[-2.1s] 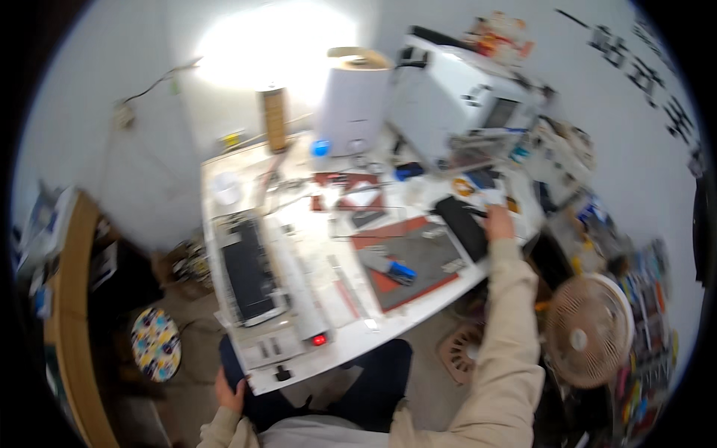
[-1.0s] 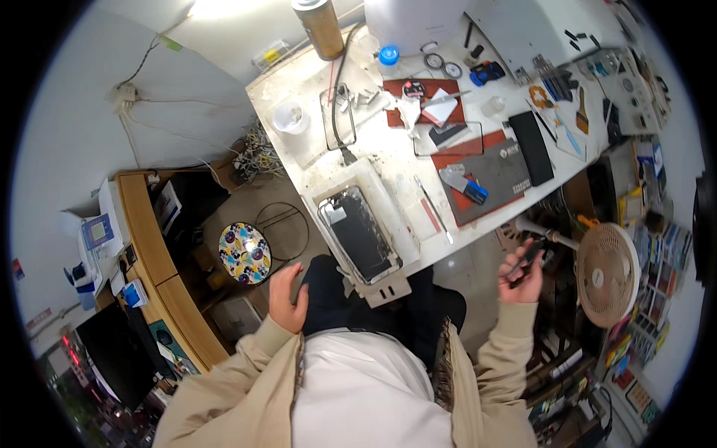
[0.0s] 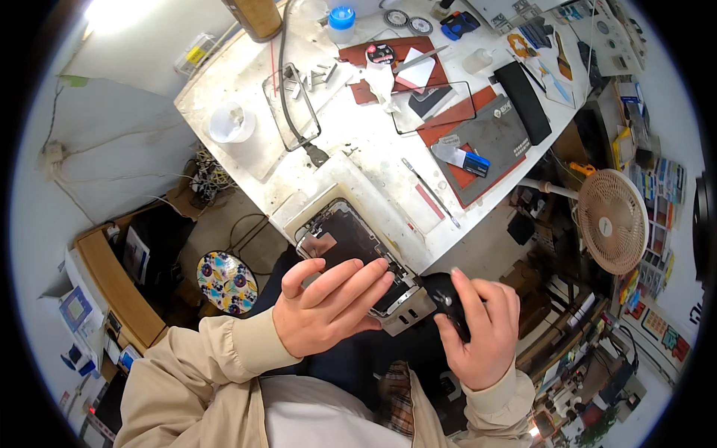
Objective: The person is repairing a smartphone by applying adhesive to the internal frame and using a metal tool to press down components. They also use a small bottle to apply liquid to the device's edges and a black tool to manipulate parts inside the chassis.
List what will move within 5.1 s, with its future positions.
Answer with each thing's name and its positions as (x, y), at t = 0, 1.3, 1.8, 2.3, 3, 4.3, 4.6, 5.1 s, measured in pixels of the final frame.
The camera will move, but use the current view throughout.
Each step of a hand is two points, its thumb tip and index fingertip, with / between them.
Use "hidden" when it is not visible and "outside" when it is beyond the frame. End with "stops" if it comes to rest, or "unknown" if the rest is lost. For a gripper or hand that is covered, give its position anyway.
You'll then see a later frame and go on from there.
black cutting pliers: (445, 300) (416, 286) (416, 283) (418, 280) (419, 281) (419, 278) (420, 277) (424, 275)
left hand: (367, 318)/(383, 274) (379, 327)/(380, 279) (379, 328)/(381, 280) (378, 329)/(381, 279) (376, 330)/(381, 284) (302, 315)/(312, 298) (300, 312)/(310, 296) (298, 309)/(302, 300)
right hand: (444, 317)/(459, 274) (407, 295)/(433, 265) (409, 292)/(431, 265) (411, 291)/(432, 262) (413, 292)/(431, 262) (416, 293)/(434, 262) stops

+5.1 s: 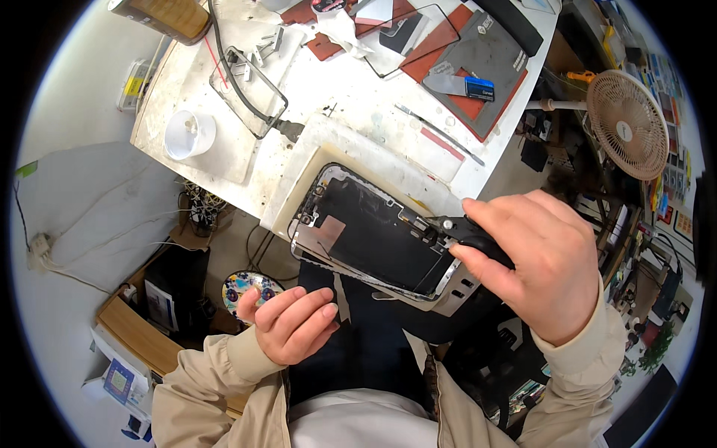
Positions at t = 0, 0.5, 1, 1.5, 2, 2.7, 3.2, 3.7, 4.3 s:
black cutting pliers: (468, 234) (501, 231) (481, 228) (491, 227) (496, 242) (484, 253) (497, 247) (476, 243) (465, 241)
left hand: (331, 316)/(330, 306) (326, 275)/(349, 257) (389, 225)/(406, 212) (385, 222)/(405, 207) (388, 224)/(415, 214) (352, 306)/(396, 282) (365, 333)/(379, 319) (323, 317)/(324, 299) (321, 316)/(322, 298)
right hand: (469, 255)/(479, 210) (473, 252)/(497, 205) (460, 247)/(473, 215) (465, 248)/(477, 212) (475, 257)/(496, 215) (500, 267)/(503, 217) (505, 262)/(505, 192) (495, 261)/(486, 210) (483, 261)/(473, 211)

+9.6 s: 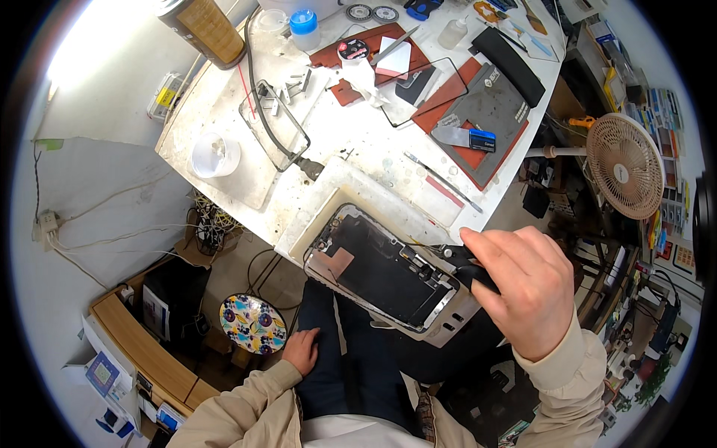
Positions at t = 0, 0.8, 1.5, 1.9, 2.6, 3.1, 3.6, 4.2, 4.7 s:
black cutting pliers: (463, 263) (502, 268) (631, 317) (603, 180) (491, 109) (479, 105) stops
blue-handled metal pry blade: (466, 138) (466, 138) (466, 138) (466, 138) (466, 138) (466, 138) (466, 138) (466, 138) (452, 129)
thin black screen bezel strip: (397, 235) (418, 221) (510, 180) (541, 165) hidden hidden hidden hidden hidden
left hand: (315, 346)/(318, 330) (314, 345)/(317, 328) (307, 345)/(312, 326) (318, 339)/(325, 320) (397, 369)/(376, 355) (401, 320)/(362, 312) (381, 283)/(367, 272) (372, 300)/(351, 293) (327, 325)/(304, 323)
right hand: (481, 284)/(471, 235) (512, 296)/(509, 237) (610, 307)/(623, 283) (580, 183)/(586, 163) (475, 123)/(484, 97) (541, 161)/(530, 142) (479, 225)/(479, 209) (506, 180)/(504, 171) (455, 133)/(445, 113)

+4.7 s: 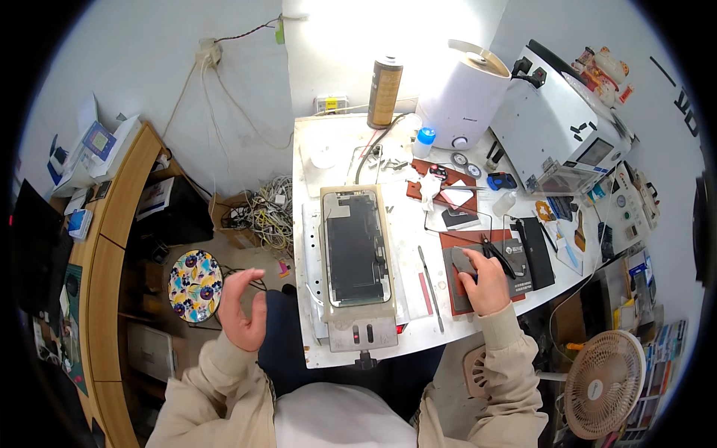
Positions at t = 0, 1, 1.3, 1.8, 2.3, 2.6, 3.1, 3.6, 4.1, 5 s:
blue-handled metal pry blade: (464, 265) (516, 269) (516, 272) (438, 270) (415, 258) (422, 254) (422, 256) (421, 257) (426, 267) (397, 389)
left hand: (263, 299)/(257, 272) (367, 280)/(395, 260) (361, 275)/(389, 256) (363, 259)/(388, 241) (353, 266)/(376, 259) (350, 278)/(378, 264) (351, 275)/(374, 266) (345, 273)/(366, 266) (335, 274)/(373, 265) (313, 308)/(312, 294)
right hand: (465, 274)/(467, 254) (505, 258)/(508, 249) (505, 264)/(508, 255) (399, 278)/(415, 262) (391, 269)/(396, 252) (395, 264)/(396, 251) (393, 265)/(395, 252) (394, 266)/(396, 253) (394, 267)/(399, 254) (359, 388)/(399, 371)

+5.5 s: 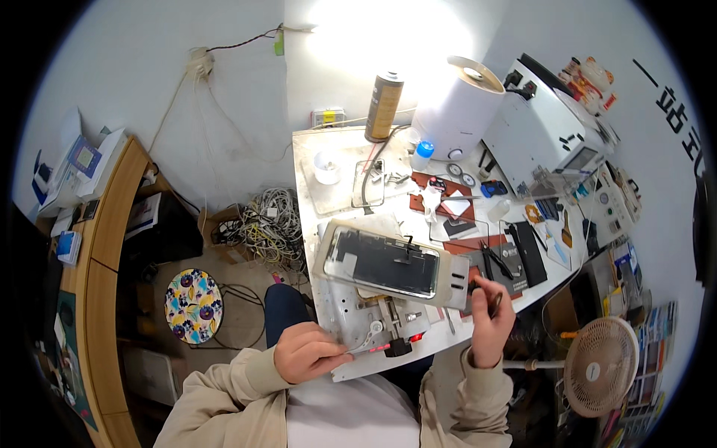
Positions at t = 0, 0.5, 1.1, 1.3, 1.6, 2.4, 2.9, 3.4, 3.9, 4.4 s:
blue-handled metal pry blade: (493, 302) (494, 222) (519, 268) (519, 268) (516, 273) (517, 219) (534, 257) (461, 336) (375, 341) (464, 282)
small clear dropper bottle: (499, 209) (499, 209) (499, 209) (499, 209) (499, 209) (499, 209) (501, 245) (338, 353) (328, 373) (290, 294)
left hand: (349, 359)/(343, 349) (312, 322)/(310, 316) (345, 270)/(338, 260) (340, 260)/(333, 251) (282, 222)/(283, 211) (328, 273)/(332, 269) (314, 314)/(331, 288) (346, 378)/(352, 325) (371, 371)/(352, 346) (311, 311)/(292, 265)
right hand: (472, 291)/(474, 280) (474, 220)/(466, 213) (503, 260)/(495, 255) (504, 260)/(496, 255) (502, 264)/(493, 259) (502, 220)/(516, 209) (497, 256)/(512, 227) (422, 366)/(445, 314) (402, 364)/(387, 335) (456, 307)/(457, 270)

